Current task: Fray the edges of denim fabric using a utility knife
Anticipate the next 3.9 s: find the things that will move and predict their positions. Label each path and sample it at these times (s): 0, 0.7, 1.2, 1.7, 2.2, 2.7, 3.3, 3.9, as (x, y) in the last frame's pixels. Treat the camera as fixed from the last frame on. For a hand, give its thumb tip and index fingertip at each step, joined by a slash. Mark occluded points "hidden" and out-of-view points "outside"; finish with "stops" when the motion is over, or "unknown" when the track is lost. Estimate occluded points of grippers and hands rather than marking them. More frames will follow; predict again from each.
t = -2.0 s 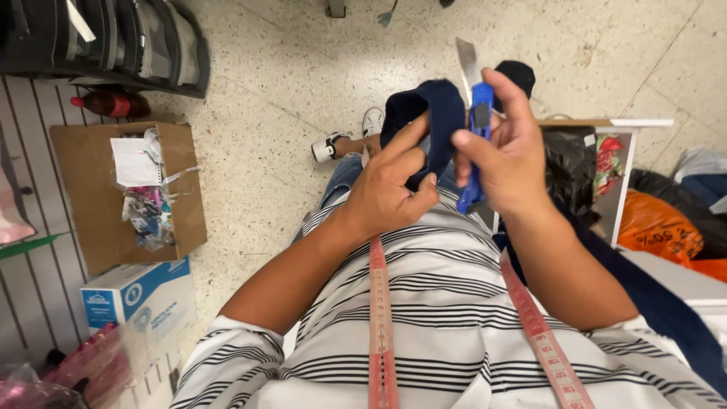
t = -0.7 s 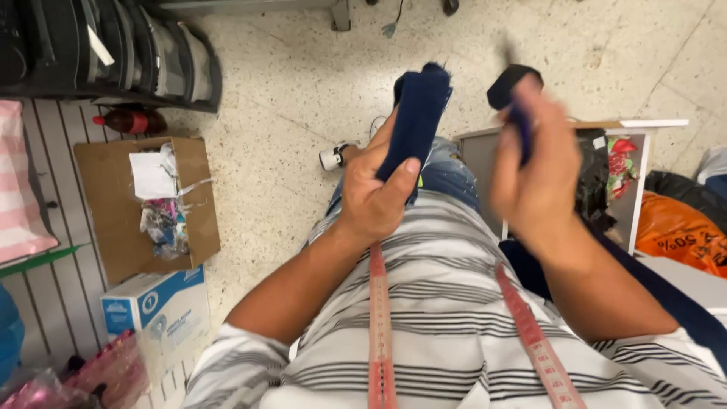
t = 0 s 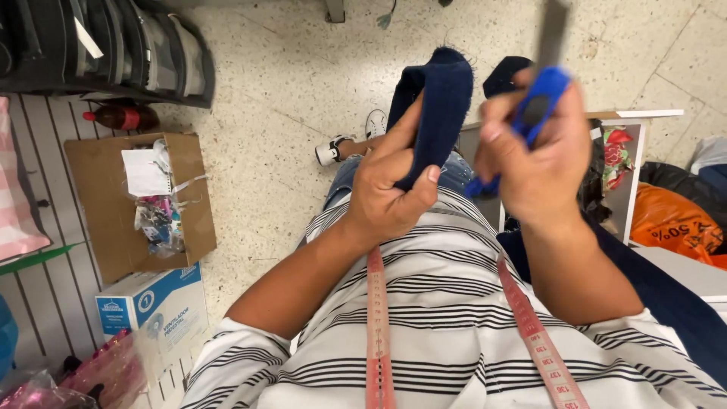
dark blue denim cuff: (437, 111) (434, 115) (418, 158) (407, 121) (416, 124) (429, 118) (428, 116) (413, 127)
blue utility knife: (534, 105) (539, 102) (478, 143) (483, 123) (499, 115) (516, 105) (523, 109) (516, 87)
left hand: (437, 170)/(429, 183) (432, 166)/(423, 178) (414, 129)/(427, 142) (416, 132)/(430, 116) (415, 151)/(418, 162) (429, 155)/(417, 171) (437, 156)/(400, 179) (412, 167)/(408, 174)
right hand: (495, 114)/(534, 81) (517, 97)/(529, 95) (439, 172)/(463, 157) (478, 148)/(479, 104) (465, 150)/(451, 114) (502, 133)/(511, 87) (504, 130)/(509, 95) (494, 112)/(495, 83)

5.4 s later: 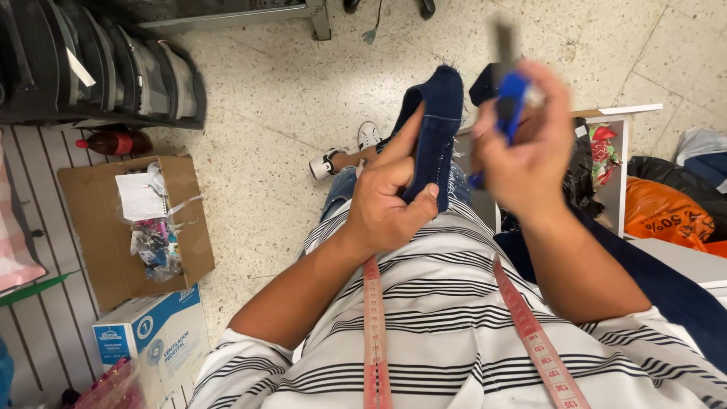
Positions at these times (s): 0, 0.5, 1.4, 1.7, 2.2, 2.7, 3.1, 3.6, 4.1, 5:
dark blue denim cuff: (436, 131) (446, 133) (412, 149) (426, 162) (418, 149) (425, 141) (414, 145) stops
blue utility knife: (507, 108) (507, 111) (481, 127) (485, 132) (495, 141) (499, 138) (494, 119) hidden hidden (495, 80)
left hand: (434, 188)/(415, 202) (438, 191)/(413, 206) (425, 155)/(428, 171) (435, 174)/(445, 183) (421, 150)/(428, 149) (436, 152)/(430, 149) (421, 147)/(424, 145) (432, 173)/(425, 140) (445, 182)/(432, 125) (417, 189)/(412, 117)
right hand: (480, 121)/(520, 72) (473, 135)/(501, 83) (463, 130)/(467, 100) (446, 159)/(459, 121) (435, 161)/(470, 124) (435, 167)/(468, 120) (445, 138)/(468, 104) (476, 146)/(458, 113) (471, 172)/(447, 139) (488, 117)/(478, 70)

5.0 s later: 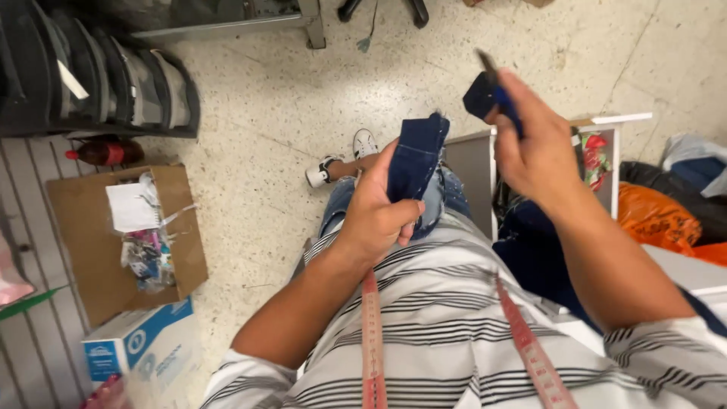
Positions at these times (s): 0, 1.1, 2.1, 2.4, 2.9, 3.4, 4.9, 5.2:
dark blue denim cuff: (417, 165) (431, 164) (429, 170) (428, 179) (420, 167) (420, 169) (419, 153) (409, 156)
blue utility knife: (503, 100) (480, 184) (473, 173) (585, 121) (540, 121) (505, 121) (497, 127) (466, 175)
left hand: (424, 206)/(419, 134) (440, 210)/(434, 134) (448, 202)/(450, 176) (442, 200)/(441, 192) (425, 189)/(428, 191) (422, 185)/(425, 135) (417, 193)/(411, 199) (415, 194)/(405, 202)
right hand: (495, 135)/(487, 89) (448, 190)/(481, 158) (457, 177)/(473, 136) (580, 138)/(604, 88) (466, 187)/(457, 149) (491, 146)/(486, 103) (482, 167)/(477, 122) (466, 183)/(457, 144)

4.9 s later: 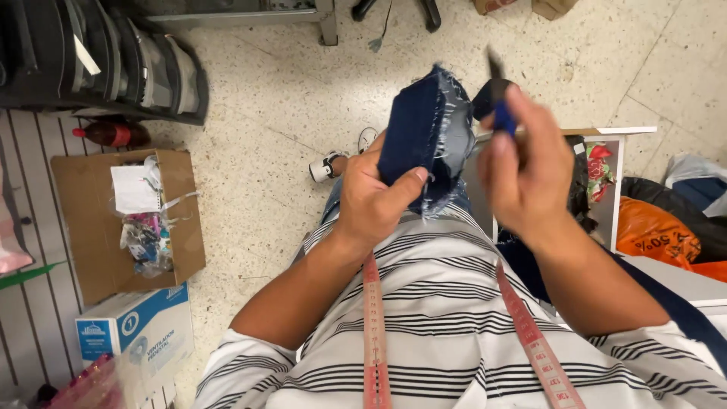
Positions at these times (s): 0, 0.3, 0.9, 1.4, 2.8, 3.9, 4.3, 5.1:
dark blue denim cuff: (425, 136) (415, 140) (423, 146) (424, 149) (444, 148) (433, 156) (432, 161) (437, 142)
blue utility knife: (502, 111) (471, 158) (462, 185) (486, 159) (506, 155) (621, 172) (491, 146) (517, 132)
left hand: (422, 176)/(416, 182) (420, 177)/(410, 185) (435, 174)/(430, 181) (440, 181)/(440, 184) (459, 185)/(442, 181) (432, 176)/(415, 172) (445, 151)/(438, 166) (453, 161)/(446, 164)
right hand: (487, 151)/(483, 106) (470, 166)/(463, 127) (469, 171)/(458, 139) (486, 156)/(478, 119) (470, 179)/(517, 121) (571, 212)/(585, 150) (496, 161)/(484, 122) (505, 158)/(505, 121)

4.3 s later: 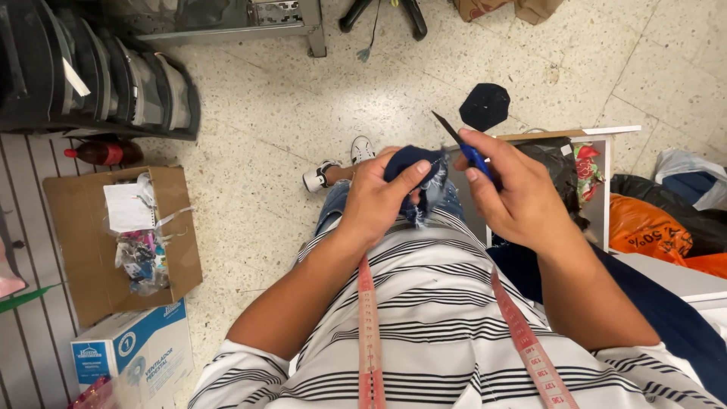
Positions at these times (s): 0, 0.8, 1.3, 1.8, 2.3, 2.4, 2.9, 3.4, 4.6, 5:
dark blue denim cuff: (416, 173) (417, 155) (420, 153) (421, 157) (420, 158) (420, 159) (432, 156) (397, 162) (413, 158) (416, 165)
blue utility knife: (471, 156) (496, 142) (489, 142) (496, 150) (548, 140) (599, 142) (495, 146) (504, 131) (463, 163) (487, 135)
left hand: (428, 162)/(422, 177) (433, 173)/(427, 176) (428, 174)/(421, 186) (439, 175)/(430, 181) (433, 177)/(430, 183) (433, 178)/(429, 182) (443, 196)/(444, 182) (411, 172)/(418, 156) (426, 203)/(406, 219) (429, 200)/(408, 217)
right hand: (477, 170)/(463, 134) (486, 167)/(484, 131) (476, 162)/(471, 133) (473, 171)/(494, 115) (516, 177)/(524, 125) (557, 177)/(558, 122) (463, 160)/(470, 126) (502, 155)/(487, 112) (459, 170)/(446, 140) (480, 154)/(474, 117)

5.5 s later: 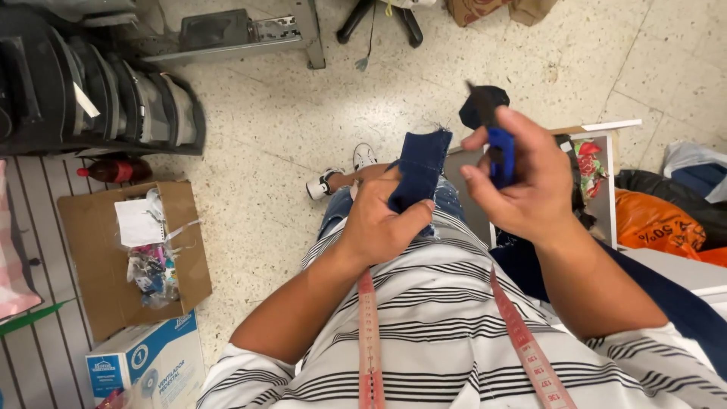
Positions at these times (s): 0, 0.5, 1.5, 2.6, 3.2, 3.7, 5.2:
dark blue denim cuff: (420, 170) (415, 176) (427, 183) (404, 167) (411, 152) (419, 170) (401, 166)
blue utility knife: (498, 145) (591, 86) (523, 131) (429, 180) (451, 165) (495, 142) (482, 125)
left hand: (430, 203)/(410, 220) (424, 210)/(398, 226) (433, 223)/(403, 234) (409, 177)/(403, 189) (417, 180)/(416, 185) (419, 194)/(413, 201) (419, 185)/(413, 196)
right hand: (468, 170)/(504, 108) (552, 92)/(575, 73) (523, 110)/(524, 88) (440, 182)/(431, 152) (451, 171)/(443, 141) (496, 133)/(498, 95) (460, 146)/(452, 116)

